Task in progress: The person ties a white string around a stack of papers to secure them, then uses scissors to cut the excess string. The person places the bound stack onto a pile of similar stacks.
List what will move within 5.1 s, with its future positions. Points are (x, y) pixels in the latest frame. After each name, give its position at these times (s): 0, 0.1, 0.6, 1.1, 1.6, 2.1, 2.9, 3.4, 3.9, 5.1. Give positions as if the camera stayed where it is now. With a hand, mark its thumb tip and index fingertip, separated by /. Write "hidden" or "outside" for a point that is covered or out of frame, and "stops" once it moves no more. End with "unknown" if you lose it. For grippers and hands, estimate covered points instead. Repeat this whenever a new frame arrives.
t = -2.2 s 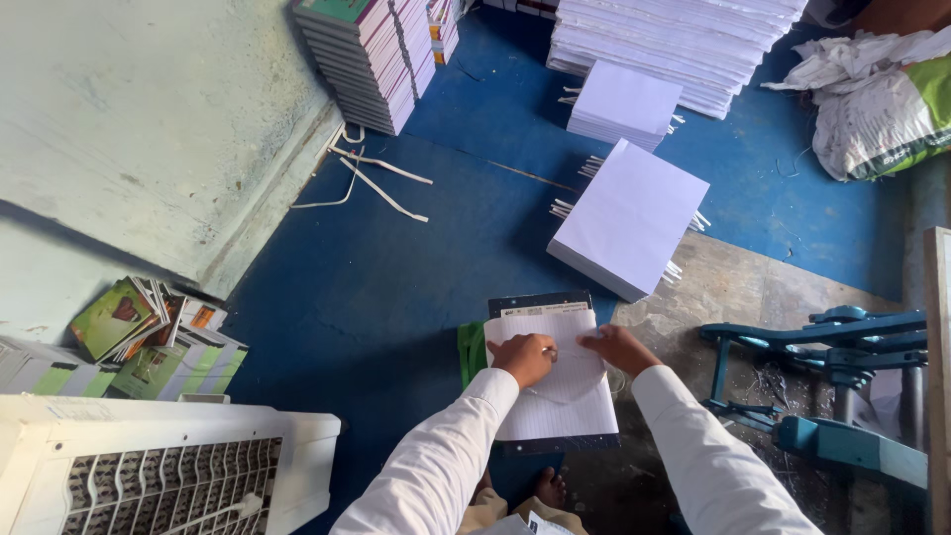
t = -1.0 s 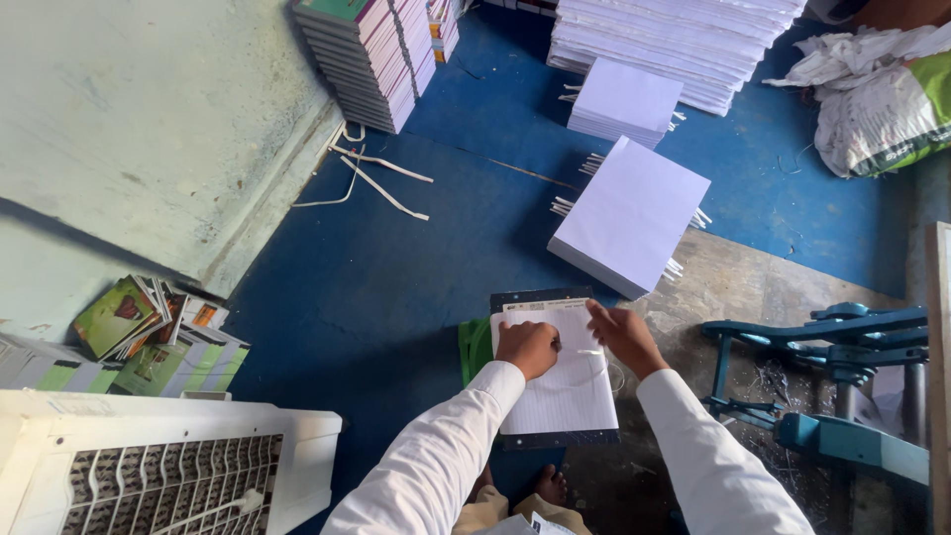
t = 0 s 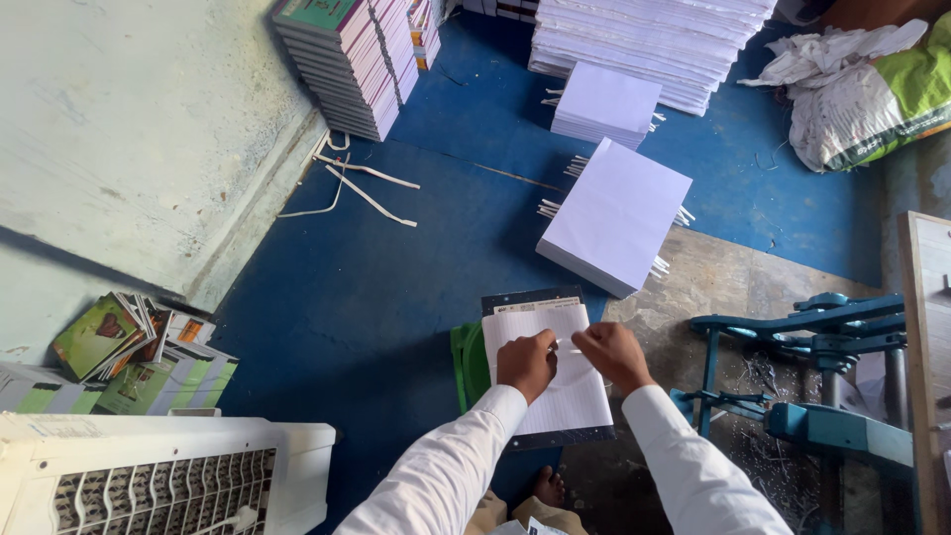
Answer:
left hand: (552, 351)/(551, 348) (551, 352)/(551, 348) (545, 350)/(551, 343) (549, 356)/(536, 347) (554, 361)/(553, 370) (497, 352)/(510, 358) (543, 351)/(527, 359) (530, 354)/(517, 363) (528, 350)/(517, 360) (520, 355)/(516, 369)
right hand: (576, 337)/(586, 351) (561, 326)/(574, 341) (572, 352)/(557, 342) (581, 305)/(580, 332) (579, 302)/(582, 325) (583, 302)/(586, 327) (591, 303)/(604, 328) (579, 310)/(594, 332) (579, 309)/(592, 333) (577, 300)/(592, 317)

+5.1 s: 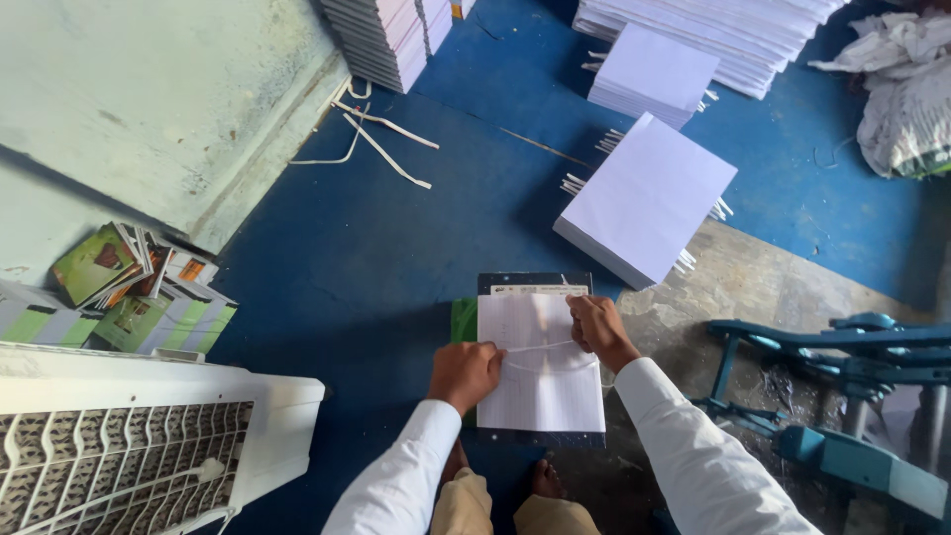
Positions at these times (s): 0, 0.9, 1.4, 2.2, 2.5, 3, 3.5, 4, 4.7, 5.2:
white string: (539, 348) (540, 355) (562, 350) (465, 315) (466, 317) (568, 345) (568, 346) (568, 348) (544, 348) (541, 347)
left hand: (501, 349)/(494, 363) (579, 390)/(575, 400) (614, 381)/(607, 382) (622, 384)/(611, 381) (622, 379)/(610, 377) (621, 375)/(607, 372) (624, 379)/(607, 375) (624, 379)/(605, 374) (606, 362)/(594, 349) (605, 360)/(593, 355)
right hand: (573, 295)/(587, 317) (488, 301)/(487, 300) (469, 366)/(487, 374) (479, 331)/(485, 329) (485, 330)/(492, 328) (474, 375)/(491, 382) (470, 375)/(489, 381) (479, 392)/(492, 390) (542, 330)/(550, 330) (543, 343)/(568, 343)

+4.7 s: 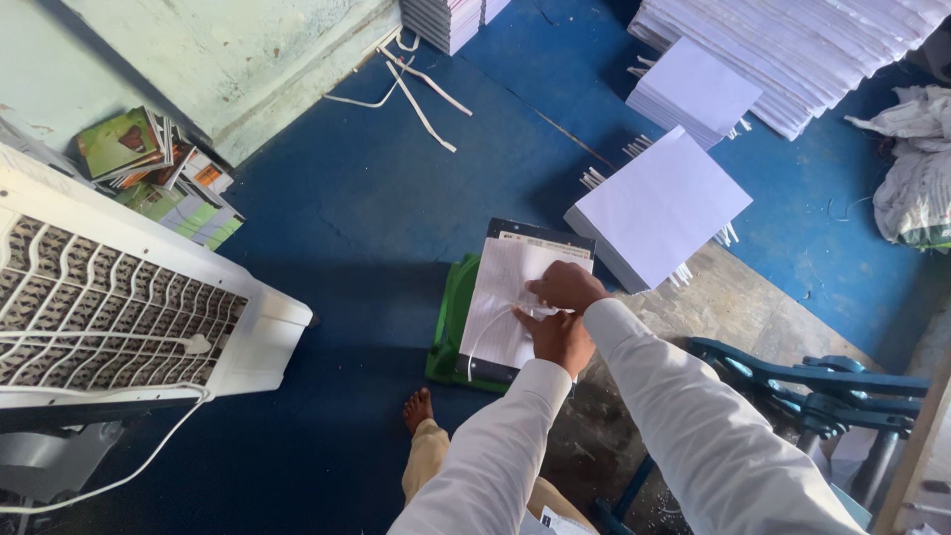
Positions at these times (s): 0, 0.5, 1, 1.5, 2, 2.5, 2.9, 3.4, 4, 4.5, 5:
left hand: (583, 329)/(575, 316) (583, 327)/(573, 322) (584, 336)/(563, 303) (579, 329)/(573, 325) (539, 343)/(536, 314) (517, 309)/(507, 299) (515, 298)/(515, 302) (506, 281)/(511, 285) (512, 302)/(514, 295) (528, 309)/(522, 315) (528, 298)/(521, 294)
right hand: (531, 288)/(538, 292) (529, 299)/(552, 305) (524, 298)/(541, 296) (527, 297)/(546, 296) (533, 301)/(547, 309) (528, 299)/(546, 308) (529, 299)/(550, 312) (523, 300)/(547, 317) (533, 297)/(550, 308) (540, 285)/(557, 287) (539, 281)/(554, 275)

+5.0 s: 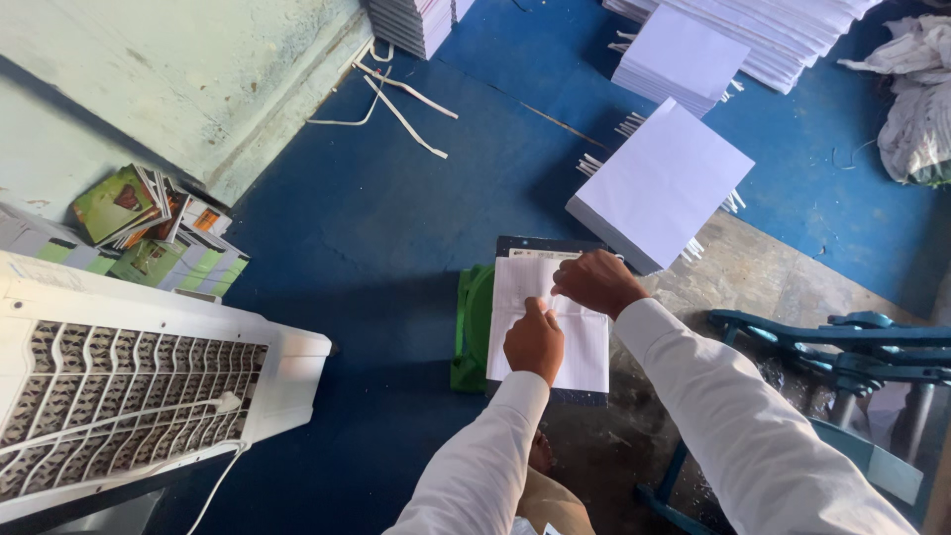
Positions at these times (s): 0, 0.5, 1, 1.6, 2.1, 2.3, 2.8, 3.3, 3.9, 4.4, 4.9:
white string: (551, 303) (552, 302) (549, 304) (557, 295) (554, 288) (555, 288) (557, 283) (556, 284) (553, 275) stops
left hand: (549, 312)/(541, 309) (541, 313)/(536, 312) (542, 312)/(527, 324) (555, 303)/(544, 321) (552, 304)/(546, 321) (558, 305)/(550, 322) (561, 303)/(552, 289) (563, 304)/(550, 284) (552, 306)/(551, 304) stops
right hand: (557, 293)/(572, 285) (557, 290)/(576, 282) (557, 291)/(576, 282) (561, 283)/(576, 268) (563, 259)/(575, 244) (562, 253)/(572, 239) (563, 246)/(571, 235) (561, 245)/(571, 230) stops

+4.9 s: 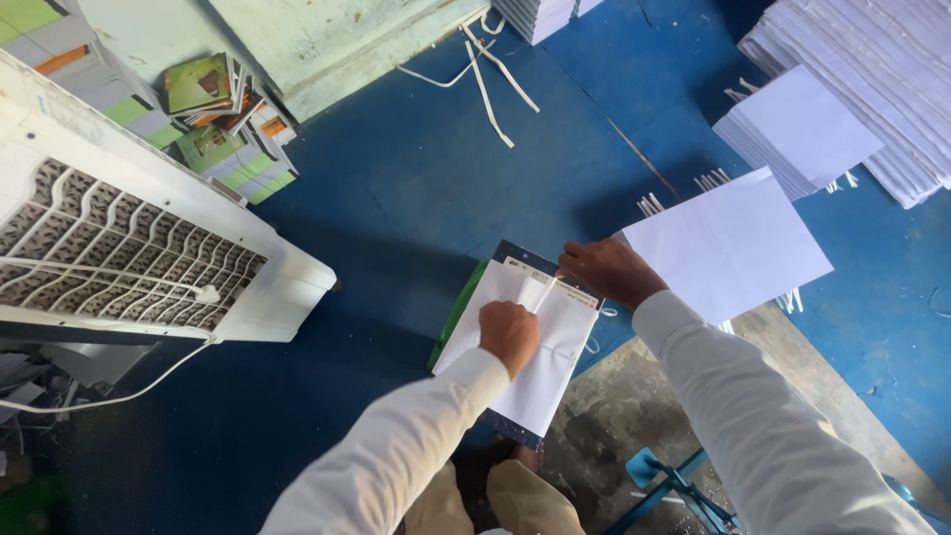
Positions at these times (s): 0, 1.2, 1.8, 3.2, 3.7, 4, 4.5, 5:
stack of dark notebooks with white top sheet: (517, 345) (524, 345) (511, 337) (498, 339) (497, 342) (495, 346) (499, 351) (515, 365)
white string: (541, 302) (533, 293) (491, 282) (486, 322) (490, 314) (494, 315) (513, 320) (547, 335)
left hand: (526, 322)/(523, 332) (519, 312)/(508, 339) (477, 295)/(467, 326) (454, 284)/(444, 317) (452, 282)/(444, 316) (454, 286)/(446, 321) (482, 299)/(470, 330) (521, 323)/(510, 348)
right hand: (560, 274)/(571, 264) (572, 257)/(569, 259) (564, 263)/(561, 267) (562, 350)/(556, 349) (536, 406)/(539, 412) (515, 437)/(527, 446) (496, 417)/(499, 415) (493, 431)/(491, 432)

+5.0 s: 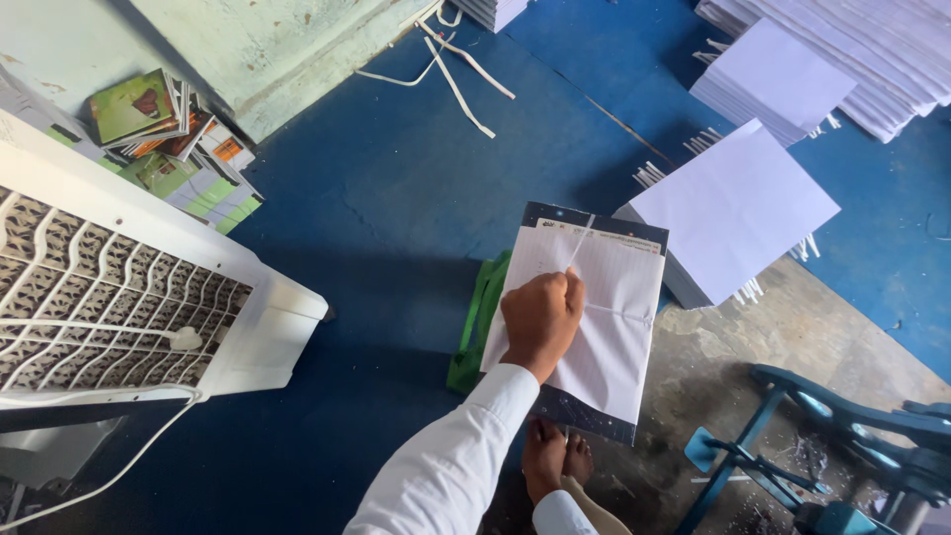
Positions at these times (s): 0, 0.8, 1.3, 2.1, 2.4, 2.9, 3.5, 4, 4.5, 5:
white string: (585, 297) (572, 304) (568, 315) (566, 326) (568, 331) (559, 342) (553, 343) (561, 336) (573, 335) (552, 319)
left hand: (574, 272)/(564, 304) (572, 320)/(565, 319) (577, 375)/(555, 354) (553, 357)/(549, 361) (550, 356)/(547, 359) (539, 364)/(538, 364) (545, 357)/(545, 360) (573, 350)/(569, 354) (588, 354)/(584, 354) (552, 321)/(538, 296)
right hand: (535, 422)/(531, 424) (530, 440)/(535, 448) (523, 435)/(531, 429) (550, 472)/(553, 476) (546, 483)/(552, 484) (551, 430)/(556, 429) (573, 360)/(570, 344) (572, 330)/(563, 330) (579, 336)/(571, 326) (573, 325)/(574, 314)

